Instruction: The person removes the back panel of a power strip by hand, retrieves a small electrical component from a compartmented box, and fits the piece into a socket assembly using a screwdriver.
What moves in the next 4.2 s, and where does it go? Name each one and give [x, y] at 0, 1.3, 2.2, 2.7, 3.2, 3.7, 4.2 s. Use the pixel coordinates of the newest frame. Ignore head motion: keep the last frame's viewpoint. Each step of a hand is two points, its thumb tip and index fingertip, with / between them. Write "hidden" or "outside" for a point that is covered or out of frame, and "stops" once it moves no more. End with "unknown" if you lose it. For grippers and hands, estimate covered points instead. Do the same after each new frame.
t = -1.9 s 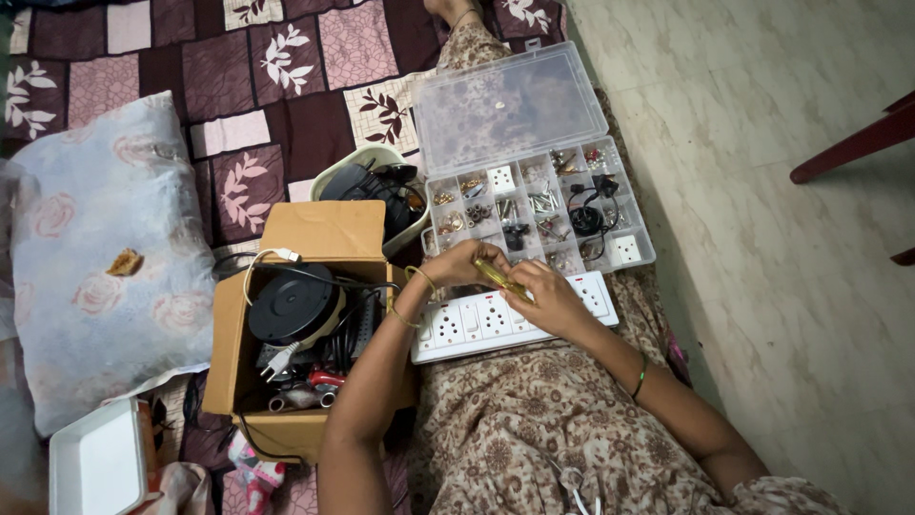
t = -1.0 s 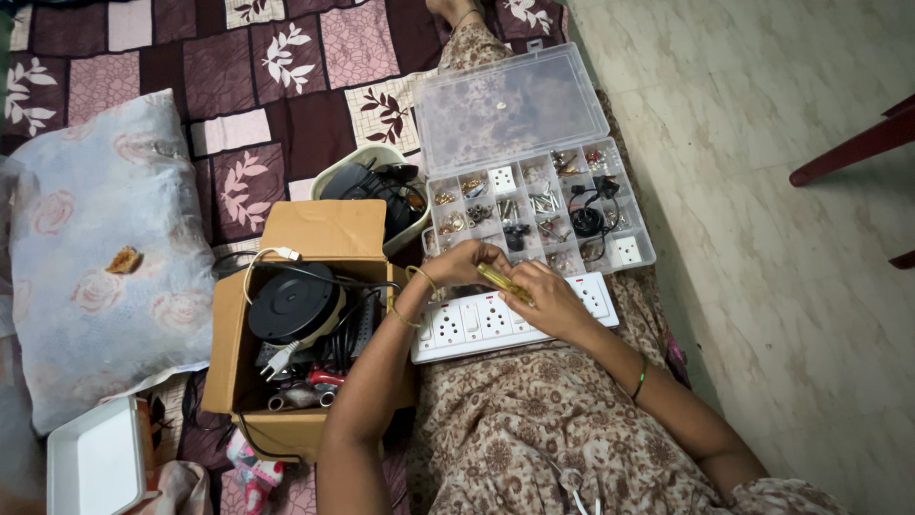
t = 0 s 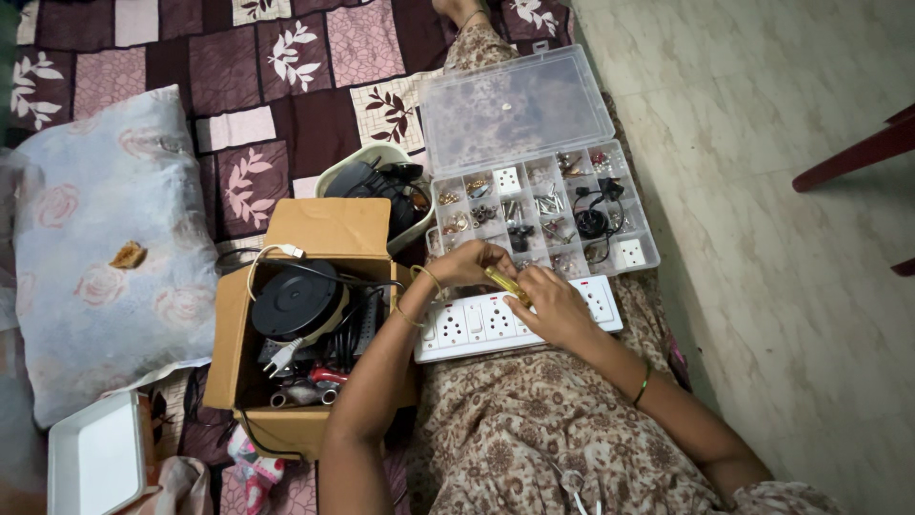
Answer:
yellow-handled screwdriver: [505, 283] [534, 279] [542, 278] [540, 277] stops
right hand: [507, 299]/[520, 285] [537, 290]/[546, 283] stops

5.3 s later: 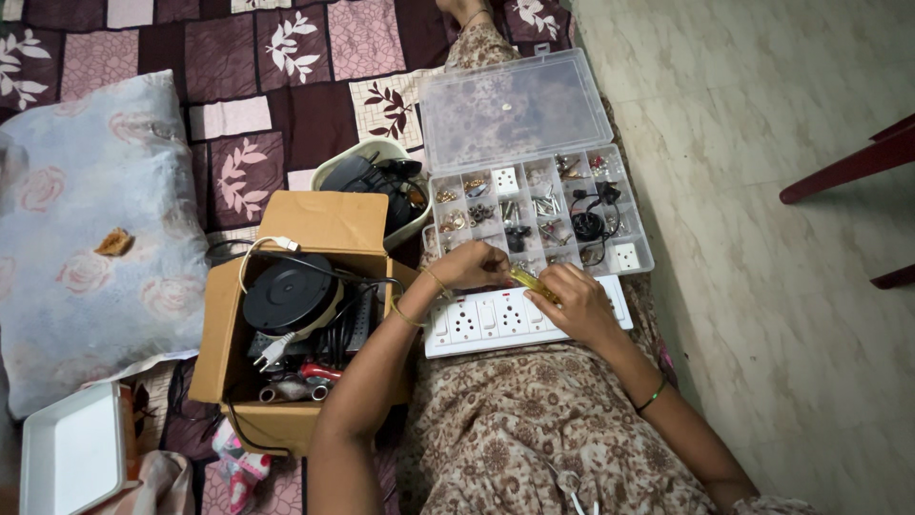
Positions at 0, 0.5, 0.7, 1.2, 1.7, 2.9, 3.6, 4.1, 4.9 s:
yellow-handled screwdriver: [532, 282] [576, 265] [583, 266] [566, 283] [560, 298] [529, 321] [521, 322] [504, 340] [500, 345]
left hand: [508, 283]/[501, 276] [506, 285]/[506, 279] [506, 285]/[506, 279] [502, 286]/[505, 280] [505, 293]/[505, 285] [502, 304]/[507, 293] [506, 309]/[513, 289] [491, 345]/[493, 337] [497, 344]/[506, 343]
right hand: [530, 295]/[544, 288] [569, 274]/[562, 271] [573, 272]/[566, 266] [554, 286]/[558, 274] [547, 306]/[545, 301] [519, 333]/[524, 299] [515, 336]/[514, 324] [513, 340]/[497, 333] [498, 366]/[502, 350]

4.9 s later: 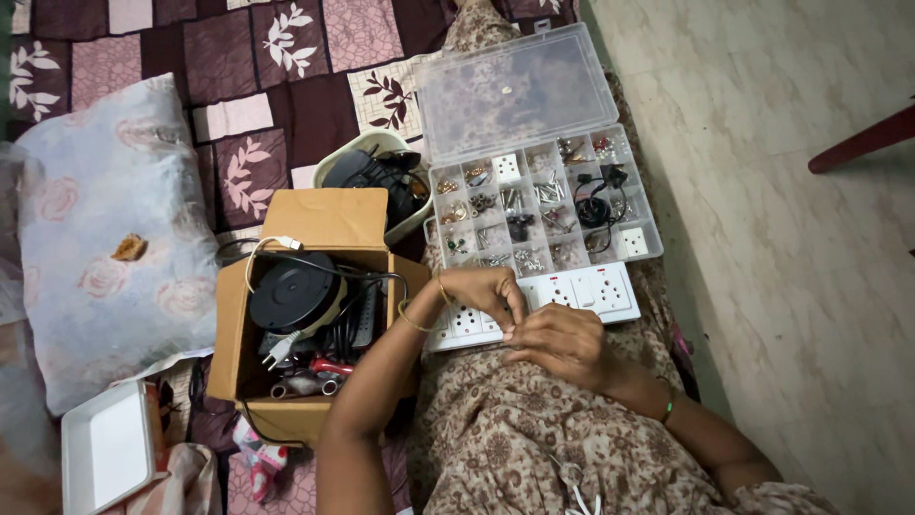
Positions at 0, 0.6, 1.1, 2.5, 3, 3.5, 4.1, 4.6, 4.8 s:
left hand: [509, 335]/[519, 334] [504, 341]/[513, 333] [508, 340]/[516, 332] [512, 338]/[529, 318] [497, 335]/[506, 335] [507, 339]/[510, 333] [498, 331]/[510, 329] [506, 330]/[511, 327] [510, 334]/[521, 324]
right hand: [508, 361]/[511, 345] [510, 369]/[501, 361] [505, 374]/[506, 352] [512, 333]/[511, 326] [526, 333]/[507, 344] [505, 367]/[513, 352] [531, 339]/[507, 347] [501, 357]/[494, 342] [507, 352]/[508, 334]

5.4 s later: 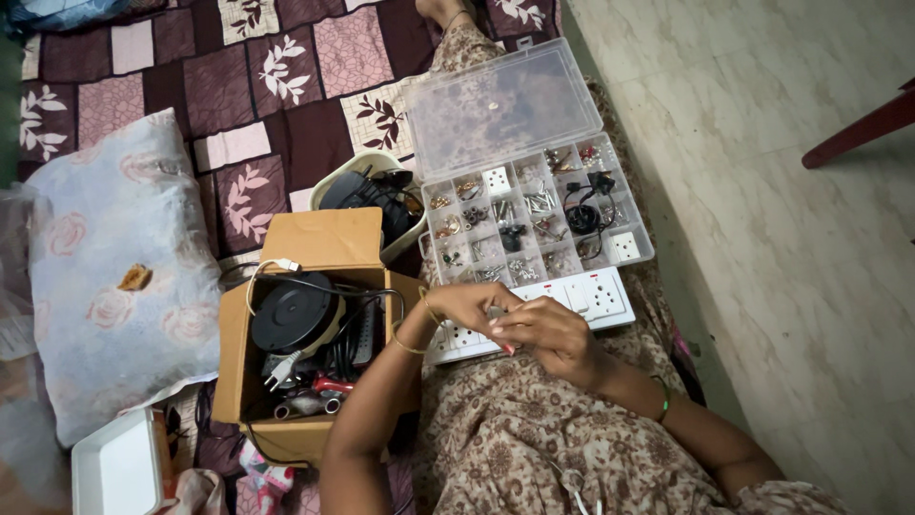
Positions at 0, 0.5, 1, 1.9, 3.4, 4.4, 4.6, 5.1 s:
yellow-handled screwdriver: hidden hidden hidden [515, 326] [510, 344] [511, 346] [515, 344] [507, 347]
right hand: [533, 331]/[499, 334] [503, 359]/[496, 336] [516, 343]/[505, 338] [505, 345]/[502, 314] [505, 359]/[501, 339] [503, 361]/[501, 341] [505, 359]/[505, 342] [503, 361]/[492, 337]

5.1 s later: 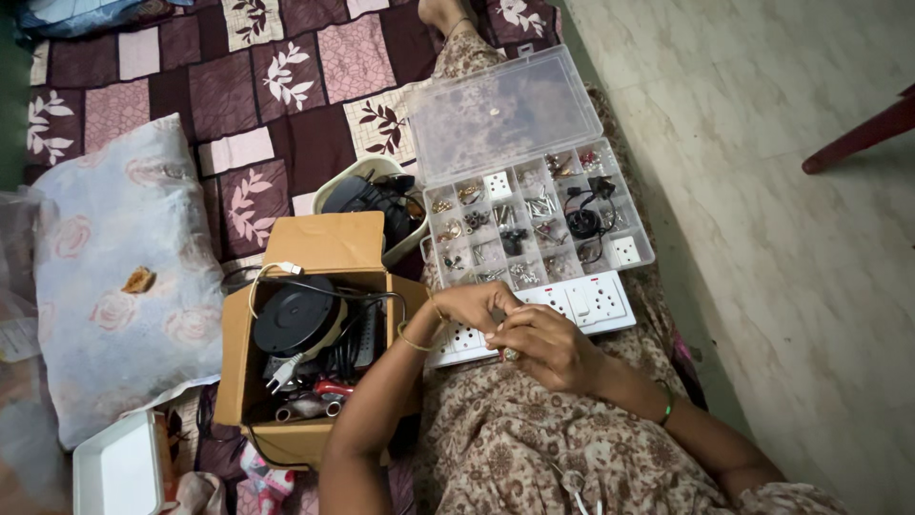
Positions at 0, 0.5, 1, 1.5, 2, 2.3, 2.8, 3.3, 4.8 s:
yellow-handled screwdriver: [509, 351] [517, 339] [514, 346] [512, 345] [517, 345] [516, 342] [515, 342] [514, 338] [515, 332]
left hand: [498, 346]/[508, 341] [511, 356]/[534, 336] [508, 347]/[503, 342] [499, 345]/[505, 344] [508, 350]/[504, 340] [509, 354]/[516, 345] [503, 342]/[513, 339] [507, 355]/[526, 338] [501, 343]/[504, 338]
right hand: [505, 364]/[494, 340] [509, 351]/[505, 331] [509, 345]/[495, 331] [510, 351]/[493, 332] [504, 355]/[496, 331] [505, 356]/[506, 336] [505, 355]/[494, 329] [506, 358]/[507, 330] [510, 341]/[506, 319]

